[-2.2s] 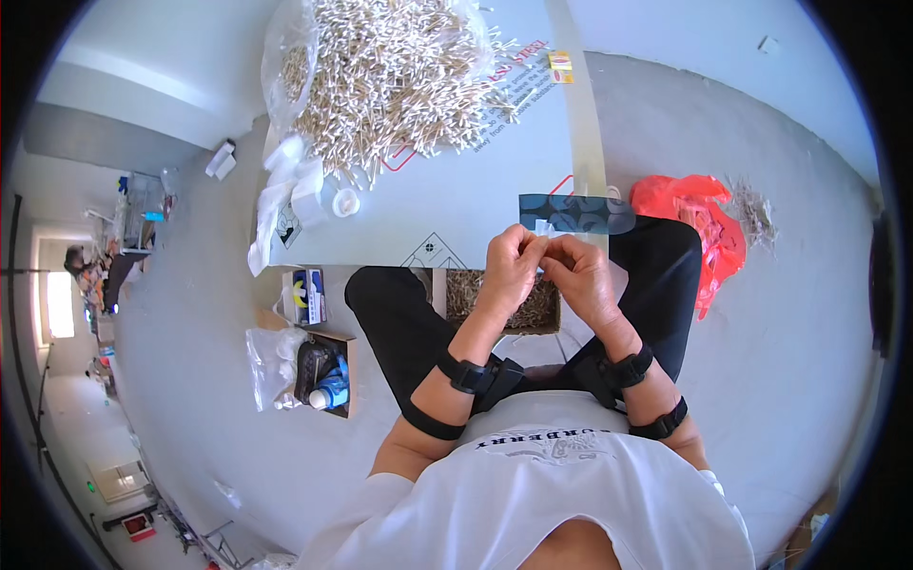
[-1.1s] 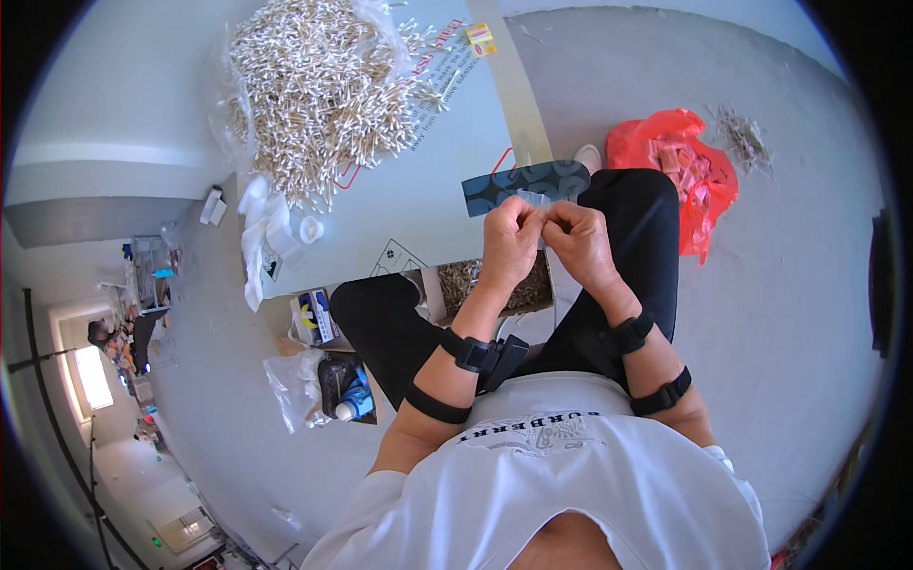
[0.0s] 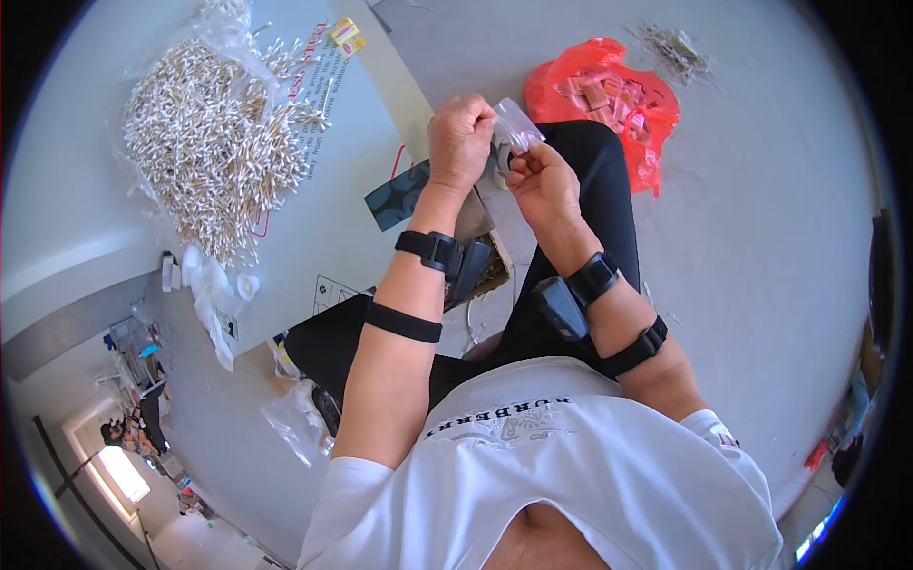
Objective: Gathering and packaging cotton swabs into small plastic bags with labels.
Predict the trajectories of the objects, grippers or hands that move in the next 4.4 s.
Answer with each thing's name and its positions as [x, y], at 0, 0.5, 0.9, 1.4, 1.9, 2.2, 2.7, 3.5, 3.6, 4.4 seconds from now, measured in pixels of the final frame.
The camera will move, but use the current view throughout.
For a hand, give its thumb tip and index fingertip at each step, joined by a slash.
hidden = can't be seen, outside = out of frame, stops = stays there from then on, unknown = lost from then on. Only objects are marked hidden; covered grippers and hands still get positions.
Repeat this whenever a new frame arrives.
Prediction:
small clear plastic bag: [515, 128] [504, 138] [497, 142] [483, 158] [458, 159] stops
small bunch of cotton swabs: hidden hidden hidden hidden hidden hidden [299, 144] [340, 183] [343, 184] [348, 190]
left hand: [490, 116]/[486, 115] [478, 125]/[476, 125] [466, 128]/[465, 126] [439, 152]/[439, 154] [292, 208]/[281, 194] [306, 198]/[291, 178] [295, 179]/[288, 160] [308, 211]/[295, 202] [310, 212]/[298, 202] [356, 239]/[348, 232]
right hand: [529, 144]/[523, 140] [509, 142]/[507, 147] [487, 159]/[486, 163] [458, 189]/[480, 201] [425, 194]/[440, 192] [324, 176]/[324, 145] [312, 158]/[312, 147] [368, 181]/[360, 170] [374, 183]/[363, 170] [379, 194]/[374, 188]

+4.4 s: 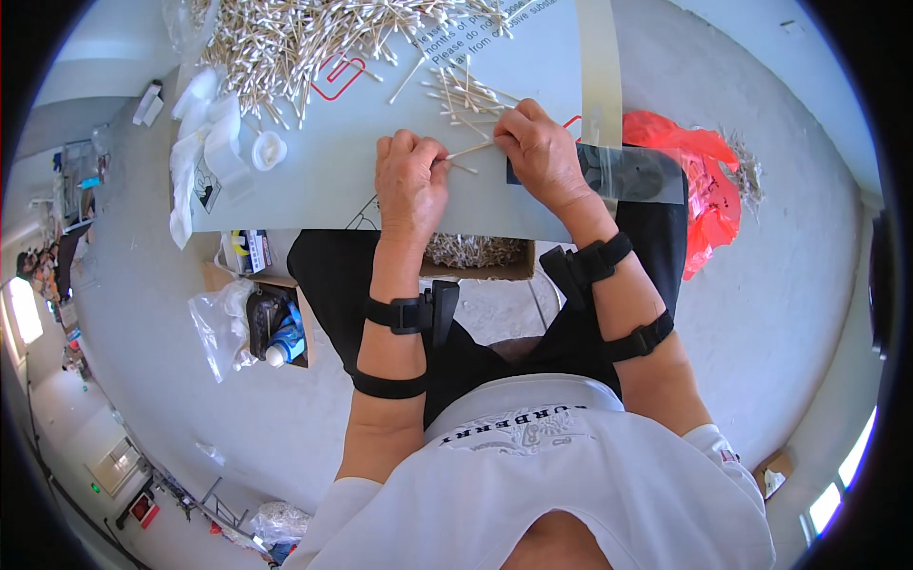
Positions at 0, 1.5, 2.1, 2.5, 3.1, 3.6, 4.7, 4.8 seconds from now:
small bunch of cotton swabs: [468, 111] [477, 155] [479, 154] [477, 154] [483, 163] stops
left hand: [440, 166]/[440, 155] [460, 172]/[453, 137] [468, 171]/[457, 136] [466, 170]/[459, 137] [420, 118]/[403, 95] [392, 117]/[390, 108] [431, 127]/[431, 115] [436, 125]/[433, 108]
right hand: [501, 137]/[500, 128] [506, 124]/[506, 107] [503, 103]/[506, 101] [502, 136]/[504, 130] [487, 89]/[489, 85] [471, 79]/[482, 67] [481, 71]/[484, 72] [478, 75]/[480, 76]

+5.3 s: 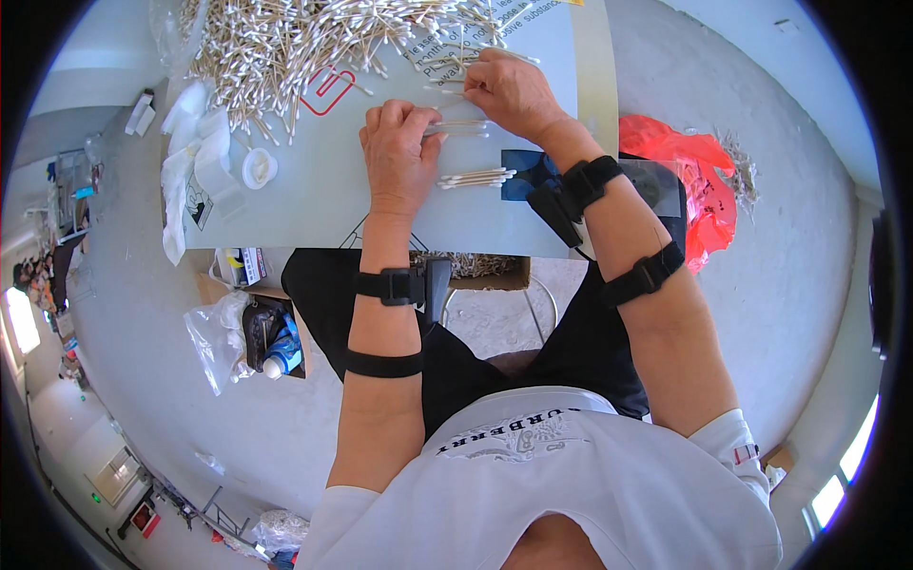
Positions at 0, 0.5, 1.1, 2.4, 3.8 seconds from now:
left hand: [438, 140]/[435, 113] [447, 129]/[446, 105] [450, 134]/[451, 119] [466, 153]/[463, 145] unknown
right hand: [471, 88]/[472, 89] [472, 89]/[472, 90] [471, 82]/[473, 79] [486, 85]/[489, 80] [525, 104]/[520, 99]

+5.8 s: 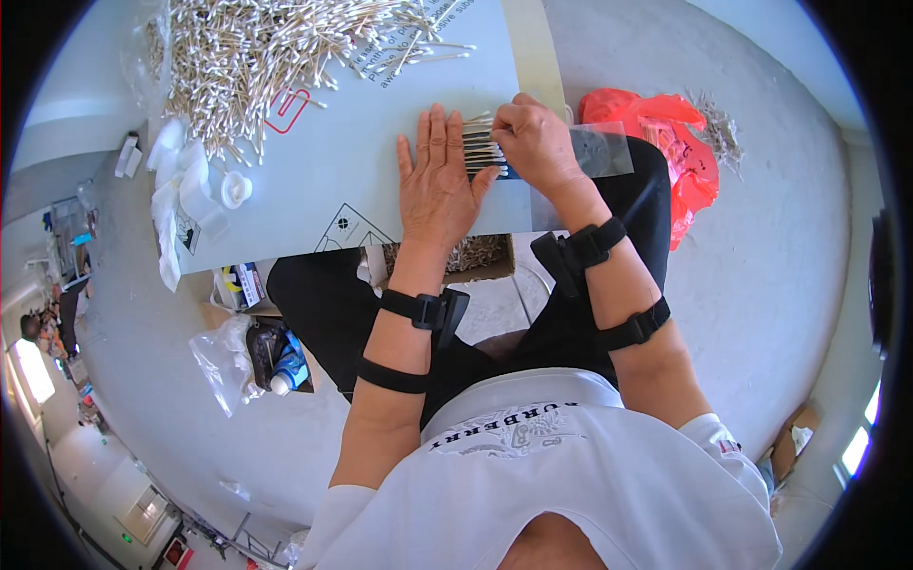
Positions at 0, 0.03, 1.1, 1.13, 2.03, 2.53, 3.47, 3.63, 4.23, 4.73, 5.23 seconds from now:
dark blue patterned card: [568, 151] [568, 151] [533, 157] stops
left hand: [490, 168]/[451, 114] [490, 168]/[451, 114] [490, 171]/[456, 128] [489, 171]/[456, 128] [481, 170]/[465, 132] [476, 158]/[449, 114] [478, 195]/[454, 136] [480, 190]/[455, 133] [439, 138]/[440, 138] [488, 195]/[466, 134] unknown
right hand: [499, 130]/[504, 128] [499, 129]/[504, 128] [489, 111]/[498, 112] [488, 111]/[499, 112] [483, 110]/[491, 107] [487, 130]/[493, 123] [498, 160]/[504, 156] [497, 161]/[504, 157] [499, 136]/[500, 133] [500, 158]/[506, 153] [507, 145]/[510, 141]

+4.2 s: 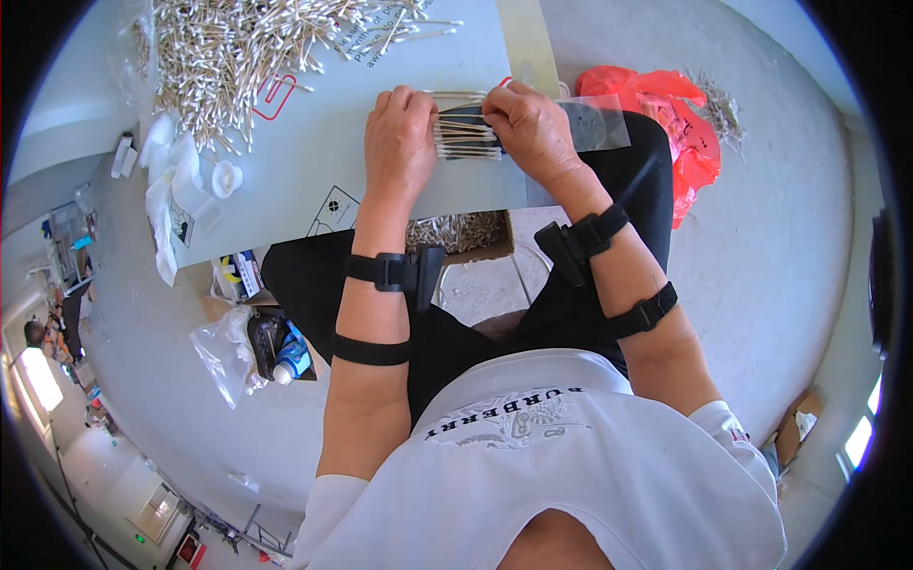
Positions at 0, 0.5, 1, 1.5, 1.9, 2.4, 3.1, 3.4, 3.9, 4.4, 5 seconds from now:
small bunch of cotton swabs: [465, 137] [472, 138] [475, 135] [474, 137] [467, 135] [470, 133] [469, 124] [479, 115] [476, 128] stops
left hand: [430, 116]/[431, 116] [482, 172]/[457, 110] unknown
right hand: [492, 112]/[493, 109] [494, 133]/[499, 129] [501, 120]/[503, 117] [500, 128]/[502, 123] [503, 111]/[508, 94] [496, 95]/[502, 71] [495, 118]/[498, 77] [539, 99]/[526, 75] unknown

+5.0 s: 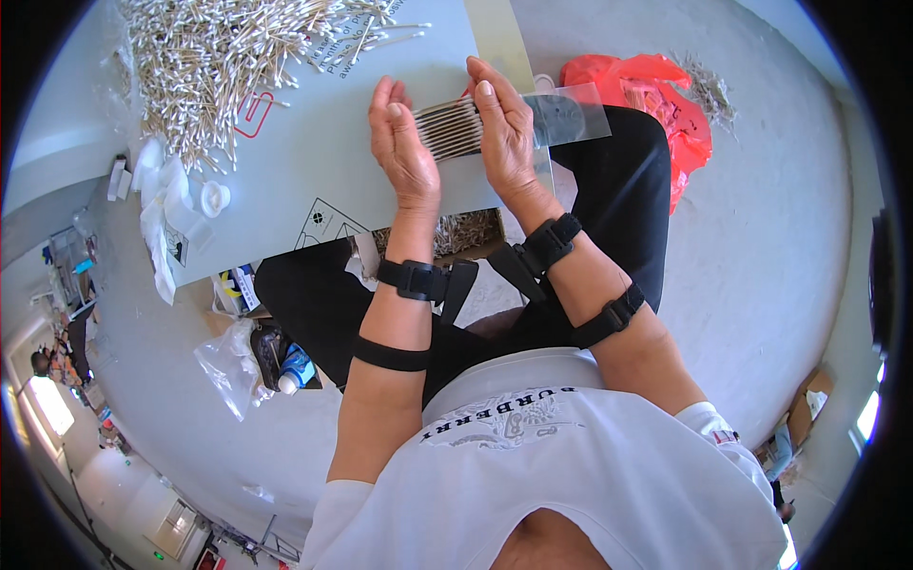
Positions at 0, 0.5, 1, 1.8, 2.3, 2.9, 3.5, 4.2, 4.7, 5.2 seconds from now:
small clear plastic bag: [568, 114] [544, 119] [566, 114] [552, 120] [551, 122] [565, 120] [549, 120] [556, 121] [552, 117] [551, 115]
small bunch of cotton swabs: [449, 130] [466, 125] [473, 122] [473, 122] [472, 122] [476, 118] [479, 114] [479, 115] [493, 118] [508, 121]
left hand: [389, 101]/[390, 78] [475, 123]/[443, 76] [500, 150]/[473, 89] unknown
right hand: [481, 82]/[472, 62] [534, 87]/[536, 81] [526, 129]/[532, 128] [537, 119]/[528, 110] [527, 109]/[528, 108] [512, 120]/[513, 118] [522, 112]/[527, 114] [515, 115]/[519, 115] [522, 118]/[531, 116] [518, 111]/[533, 112]

